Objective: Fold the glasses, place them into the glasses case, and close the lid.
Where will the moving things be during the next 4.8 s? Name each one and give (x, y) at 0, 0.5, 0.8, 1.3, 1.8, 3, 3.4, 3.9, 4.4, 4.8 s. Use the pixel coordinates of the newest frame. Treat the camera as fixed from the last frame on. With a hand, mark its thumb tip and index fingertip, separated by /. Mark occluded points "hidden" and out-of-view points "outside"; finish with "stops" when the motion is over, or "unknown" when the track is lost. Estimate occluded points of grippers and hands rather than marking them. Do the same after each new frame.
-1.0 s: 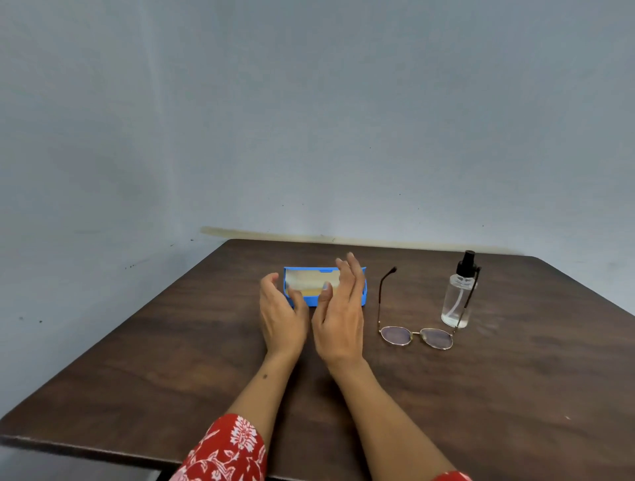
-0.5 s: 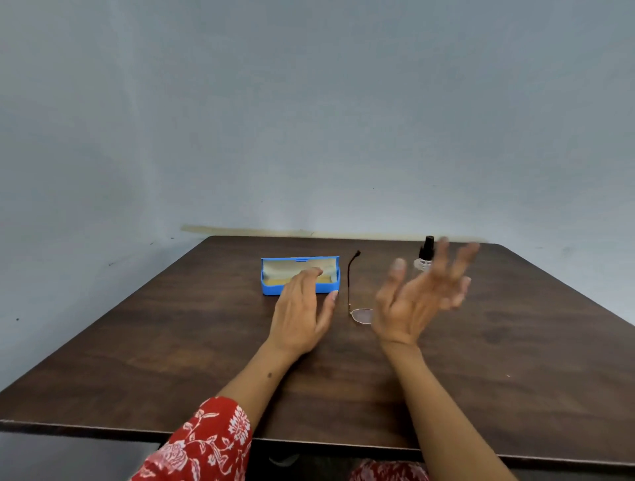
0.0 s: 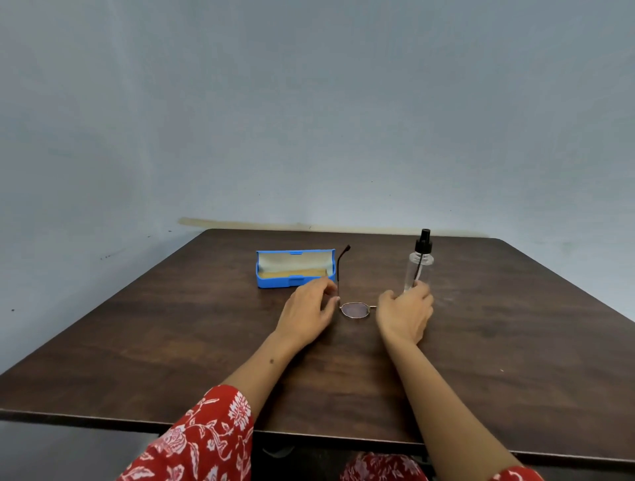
gold wire-frame glasses: (375, 307) (343, 300) (343, 302) (340, 304) (338, 306) (329, 294) (327, 286) (319, 279) (295, 264) (296, 269)
left hand: (338, 295)/(335, 288) (307, 289)/(313, 272) (311, 289)/(322, 275) (310, 295)/(320, 285) (301, 299)/(308, 288) (296, 281)/(292, 280) (292, 282)/(290, 280) (286, 285)/(284, 278) (266, 261)/(266, 259) (263, 262)/(266, 258)
right hand: (395, 294)/(417, 284) (384, 285)/(375, 282) (382, 289)/(371, 286) (376, 291)/(370, 286) (372, 292)/(360, 287) (361, 295)/(363, 290) (362, 297)/(355, 292) (348, 288)/(348, 283) (327, 264)/(327, 261) (328, 267)/(329, 264)

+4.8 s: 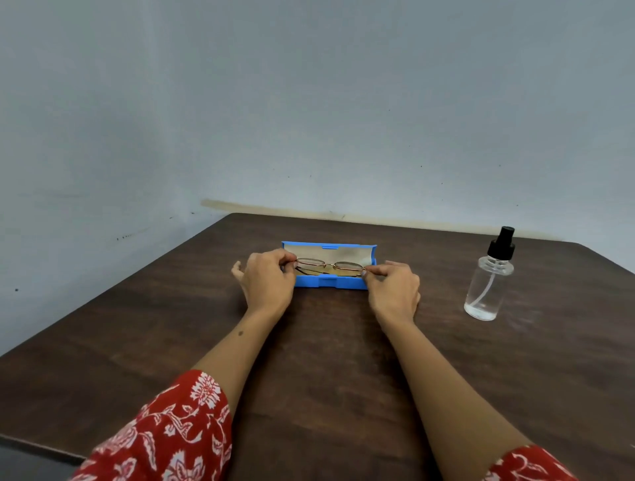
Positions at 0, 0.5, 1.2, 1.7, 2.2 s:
blue glasses case: (329, 267) (329, 267) (330, 269) (371, 283) (372, 287)
left hand: (289, 256)/(293, 251) (289, 267)/(297, 270) (286, 229)/(267, 230) (345, 240)/(326, 251) (361, 271)/(333, 259)
right hand: (367, 267)/(368, 263) (365, 270)/(363, 273) (356, 239)/(385, 234) (404, 248)/(422, 263) (389, 274)/(421, 265)

